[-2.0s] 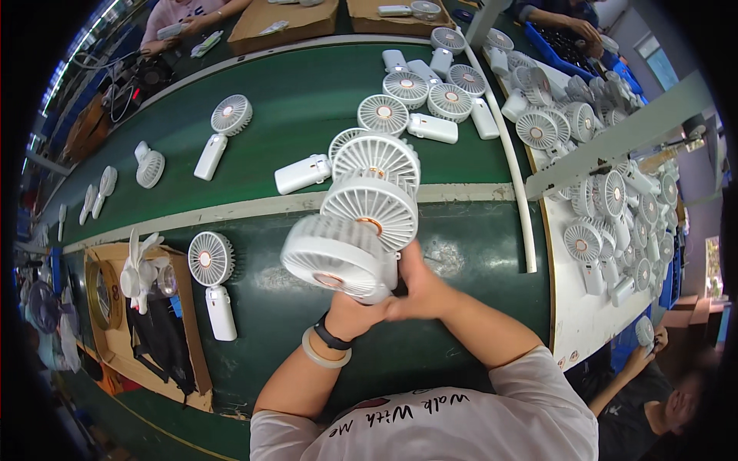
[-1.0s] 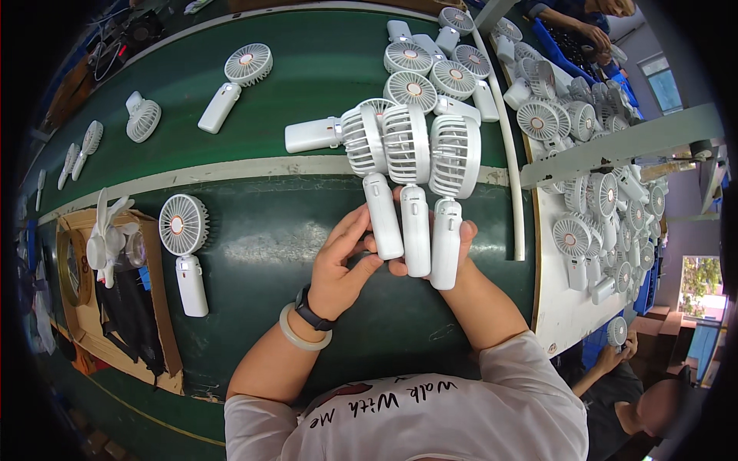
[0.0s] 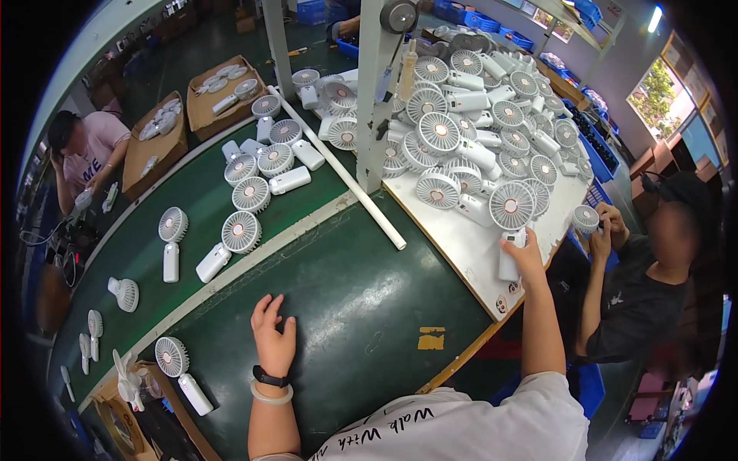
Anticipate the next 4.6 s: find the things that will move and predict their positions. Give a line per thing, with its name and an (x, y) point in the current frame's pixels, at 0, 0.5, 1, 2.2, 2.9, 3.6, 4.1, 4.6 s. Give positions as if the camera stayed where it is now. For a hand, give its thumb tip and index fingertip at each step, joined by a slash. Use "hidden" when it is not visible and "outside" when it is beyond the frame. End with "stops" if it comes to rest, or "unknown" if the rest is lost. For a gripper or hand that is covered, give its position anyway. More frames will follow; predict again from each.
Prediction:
white handheld fan: (231, 244) (230, 246) (246, 265) (251, 294) (252, 291) (249, 291) (241, 294) (242, 285)
white handheld fan: (269, 188) (269, 188) (269, 188) (281, 187) (268, 231) stops
left hand: (292, 321)/(283, 298) (225, 270)/(209, 245) (229, 289)/(254, 279) (258, 309)/(252, 291) (259, 304)/(253, 288) (257, 305)/(252, 290) (235, 313)/(248, 292) (240, 312)/(254, 290)
right hand: (502, 241)/(523, 225) (514, 231)/(539, 216) (515, 228)/(532, 211) (303, 197)/(296, 172) (294, 230)/(273, 245) (294, 231)/(270, 246) stops

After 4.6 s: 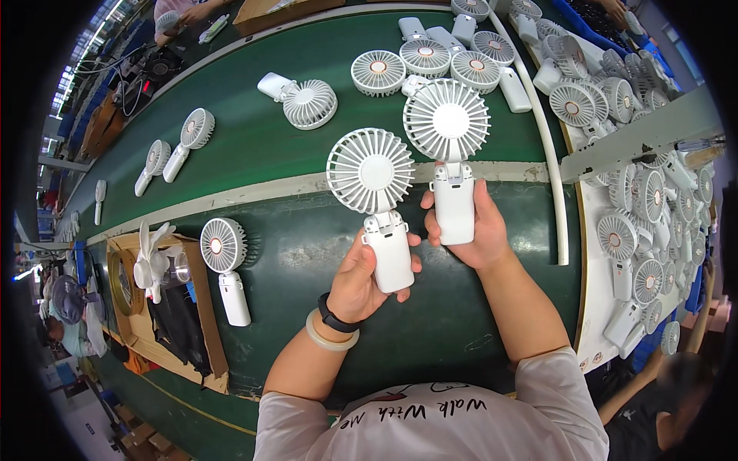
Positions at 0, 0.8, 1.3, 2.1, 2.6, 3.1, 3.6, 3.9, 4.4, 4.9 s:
white handheld fan: (379, 205) (381, 206) (377, 203) (348, 211) (354, 221) (345, 220) (337, 221) (323, 219) (326, 218) (340, 218)
white handheld fan: (450, 158) (451, 158) (446, 175) (449, 173) (453, 171) (397, 200) (373, 196) (354, 189) (359, 190) (371, 200)
white handheld fan: (300, 99) (300, 99) (300, 99) (300, 99) (300, 99) (300, 99) (387, 93) (300, 142) (336, 107) (456, 219)
left hand: (365, 245)/(392, 219) (375, 250)/(399, 224) (366, 243)/(390, 215) (410, 267)/(396, 240) (408, 276)/(392, 251) (397, 278)/(388, 213) (383, 284)/(379, 210) (364, 284)/(365, 213) (370, 282)/(368, 210) (382, 284)/(375, 202)
right hand: (487, 177)/(435, 174) (489, 176)/(438, 174) (447, 200)/(433, 181) (438, 201)/(433, 176) (437, 200)/(434, 176) (403, 251)/(399, 205) (390, 126)/(390, 85) (339, 144)/(328, 110) (370, 158)/(364, 135) (477, 258)/(489, 215)

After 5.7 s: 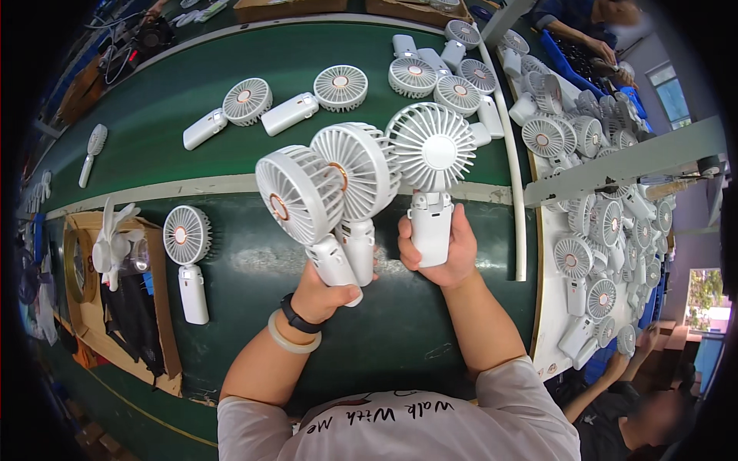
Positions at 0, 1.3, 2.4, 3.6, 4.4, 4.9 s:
white handheld fan: (314, 225) (305, 236) (312, 241) hidden (311, 274) (299, 276)
white handheld fan: (356, 202) (347, 205) (358, 231) (361, 250) (344, 262) (332, 263)
white handheld fan: (431, 182) (419, 192) (380, 186) (335, 279) (361, 45) outside
white handheld fan: (231, 112) (231, 112) (231, 112) (231, 112) (231, 112) (330, 105)
left hand: (360, 290)/(356, 229) (363, 291)/(354, 232) (367, 308)/(381, 232) (388, 343)/(386, 292) (296, 304)/(329, 276) (283, 306)/(315, 277)
right hand: (467, 202)/(414, 204) (406, 225)/(407, 194) (395, 241)/(393, 211) (379, 336)/(367, 285) (385, 59)/(371, 74) (291, 141)/(304, 120)

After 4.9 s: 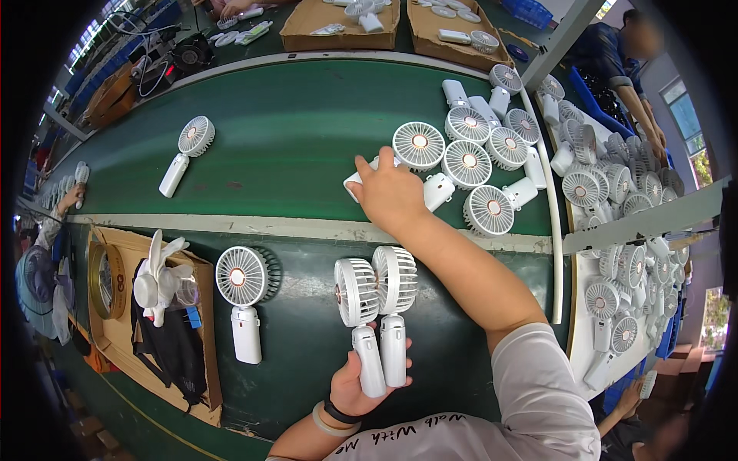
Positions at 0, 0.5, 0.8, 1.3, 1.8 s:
white handheld fan: (362, 323) (352, 327) (347, 324) (350, 328) (318, 327)
white handheld fan: (394, 311) (385, 315) (380, 310) (386, 313) (350, 307)
white handheld fan: (398, 158) (365, 150) (421, 212) (434, 245) (423, 251)
left hand: (347, 352)/(375, 323) (360, 372)/(373, 325) (361, 373)/(379, 323) (363, 379)/(382, 323) (337, 380)/(358, 321)
right hand: (352, 187)/(364, 166) (375, 184)/(390, 156) (429, 259)/(417, 225) (451, 281)/(431, 268) (446, 301)/(422, 270)

